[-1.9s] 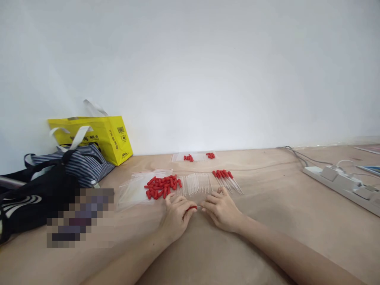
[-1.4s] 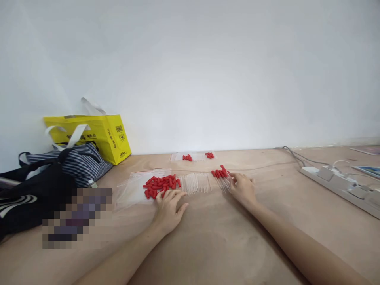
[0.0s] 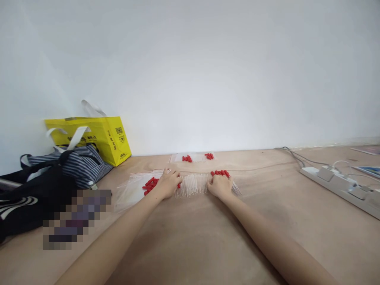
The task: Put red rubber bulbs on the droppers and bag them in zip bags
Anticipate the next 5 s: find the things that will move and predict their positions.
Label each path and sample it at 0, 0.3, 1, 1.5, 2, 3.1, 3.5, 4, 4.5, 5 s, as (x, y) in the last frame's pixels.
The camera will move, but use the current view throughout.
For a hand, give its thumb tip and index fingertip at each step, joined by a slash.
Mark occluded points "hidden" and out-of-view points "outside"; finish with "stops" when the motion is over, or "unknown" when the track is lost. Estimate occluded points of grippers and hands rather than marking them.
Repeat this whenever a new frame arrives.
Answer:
red rubber bulb: (179, 185) (180, 182) (188, 210) (188, 205) (189, 205) (189, 214) (190, 210) (227, 169) (226, 173) (226, 172)
glass dropper tube: hidden hidden (203, 207) (201, 204) (200, 205) (199, 212) (199, 210) (234, 179) (232, 182) hidden
left hand: (175, 184)/(180, 187) (176, 183)/(181, 184) (190, 212)/(192, 210) (189, 206)/(190, 208) (189, 205)/(192, 206) (194, 214)/(195, 218) (192, 210)/(195, 213) (180, 203)/(181, 191) (180, 203)/(181, 197) (174, 192)/(173, 189)
right hand: (211, 181)/(212, 184) (211, 181)/(211, 182) (213, 208)/(213, 207) (209, 203)/(209, 207) (205, 207)/(204, 211) (203, 211)/(202, 216) (204, 211)/(200, 212) (234, 179)/(232, 180) (230, 181)/(232, 183) (209, 183)/(212, 186)

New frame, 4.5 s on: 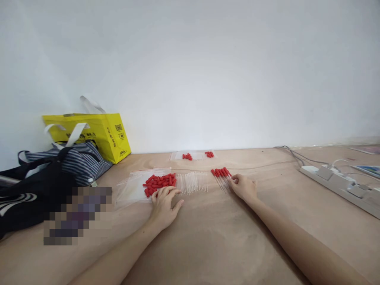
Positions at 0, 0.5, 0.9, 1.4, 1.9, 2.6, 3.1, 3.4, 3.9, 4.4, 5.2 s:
red rubber bulb: hidden hidden hidden (169, 178) (189, 206) (189, 205) (190, 210) (191, 213) (192, 212) (198, 187) (217, 171)
glass dropper tube: hidden hidden hidden (207, 180) (204, 200) (201, 205) (201, 209) (201, 212) (201, 212) (208, 192) hidden
left hand: (180, 200)/(181, 194) (174, 189)/(173, 186) (173, 179)/(169, 181) (171, 178)/(170, 181) (190, 209)/(193, 203) (192, 206)/(194, 207) (193, 210)/(194, 213) (194, 213)/(195, 217) (194, 213)/(196, 216) (188, 202)/(189, 191) (181, 199)/(183, 192)
right hand: (230, 179)/(232, 181) (209, 181)/(212, 184) (208, 179)/(211, 184) (208, 184)/(209, 185) (210, 203)/(204, 204) (207, 209)/(202, 211) (209, 209)/(203, 213) (208, 211)/(202, 215) (205, 210)/(201, 215) (213, 195)/(207, 195) (220, 178)/(221, 178)

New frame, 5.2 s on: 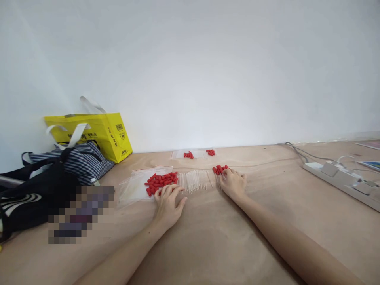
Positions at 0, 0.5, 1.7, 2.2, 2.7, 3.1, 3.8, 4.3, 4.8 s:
red rubber bulb: hidden hidden (191, 202) (189, 199) (191, 204) (192, 203) (192, 206) (193, 207) (209, 171)
glass dropper tube: hidden hidden (202, 199) (200, 200) (201, 204) (201, 203) (201, 206) (201, 208) (216, 178)
left hand: (183, 197)/(185, 191) (172, 180)/(170, 181) (189, 202)/(193, 204) (190, 201)/(192, 202) (192, 205)/(194, 207) (192, 204)/(195, 206) (194, 207)/(196, 210) (197, 207)/(198, 209) (186, 197)/(185, 185)
right hand: (221, 176)/(223, 176) (210, 177)/(212, 180) (211, 200)/(207, 203) (208, 204)/(203, 207) (213, 205)/(205, 207) (212, 204)/(205, 206) (213, 207)/(205, 208) (206, 206)/(203, 212) (218, 180)/(216, 182)

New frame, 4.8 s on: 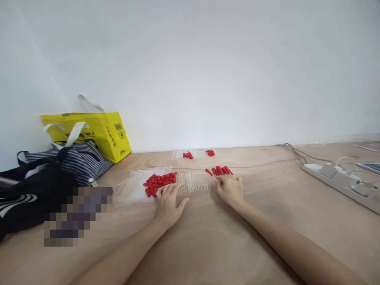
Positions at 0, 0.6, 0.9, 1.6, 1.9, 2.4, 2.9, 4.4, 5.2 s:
red rubber bulb: hidden hidden hidden (172, 188) (177, 187) (191, 204) (190, 203) (190, 207) (210, 169)
glass dropper tube: hidden hidden hidden (206, 188) (208, 201) (206, 199) (202, 202) (200, 207) (214, 178)
left hand: (185, 198)/(185, 186) (185, 201)/(187, 195) (185, 201)/(187, 197) (171, 188)/(174, 187) (175, 189)/(179, 189) (191, 207)/(191, 205) (192, 205)/(195, 203) (194, 207)/(194, 209) (182, 199)/(183, 191)
right hand: (218, 181)/(216, 183) (213, 179)/(212, 179) (210, 177)/(213, 179) (209, 190)/(211, 194) (213, 203)/(215, 207) (212, 201)/(209, 203) (208, 205)/(203, 206) (205, 205)/(200, 208) (214, 175)/(214, 177)

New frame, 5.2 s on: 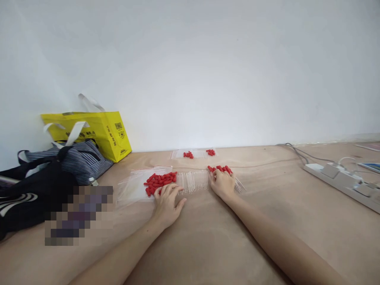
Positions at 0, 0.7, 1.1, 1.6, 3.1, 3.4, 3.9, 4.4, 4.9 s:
red rubber bulb: hidden hidden (164, 177) (178, 183) (190, 202) (191, 205) (191, 209) (188, 205) (203, 174)
glass dropper tube: hidden hidden hidden (206, 202) (199, 202) (201, 204) (200, 207) (200, 205) (211, 183)
left hand: (183, 199)/(184, 191) (175, 190)/(173, 187) (168, 177)/(168, 174) (179, 184)/(181, 183) (192, 201)/(194, 204) (194, 206)/(195, 209) (195, 210)/(196, 212) (191, 206)/(192, 207) (183, 194)/(178, 181)
right hand: (214, 175)/(214, 177) (213, 178)/(213, 181) (215, 180)/(216, 181) (215, 203)/(217, 204) (206, 204)/(204, 208) (211, 203)/(206, 208) (206, 206)/(204, 211) (204, 206)/(202, 208) (214, 186)/(212, 189)

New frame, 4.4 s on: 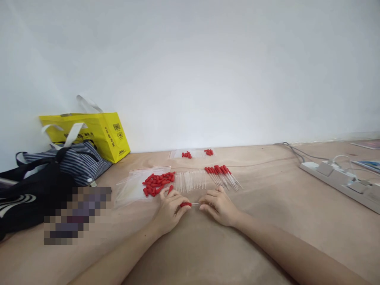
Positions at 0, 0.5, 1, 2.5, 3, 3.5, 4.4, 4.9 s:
red rubber bulb: (186, 204) (201, 174) (206, 171) stops
glass dropper tube: (197, 204) (209, 182) (210, 180) (213, 183) stops
red rubber bulb: (171, 188) (171, 188) (170, 190) (189, 205) (189, 202) (189, 207) stops
glass dropper tube: hidden hidden hidden (204, 201) (200, 202) (199, 207) stops
left hand: (189, 205)/(190, 206) (181, 194)/(176, 181) (174, 192)/(170, 182) (189, 207)/(193, 199) (190, 203)/(193, 203) (190, 206)/(193, 210) (192, 210)/(193, 212) (194, 210)/(194, 214)
right hand: (202, 205)/(200, 207) (211, 186)/(210, 189) (210, 178)/(210, 181) (212, 202)/(206, 203) (207, 205)/(202, 207) (210, 206)/(202, 209) (206, 207)/(203, 213) (204, 208)/(202, 214)

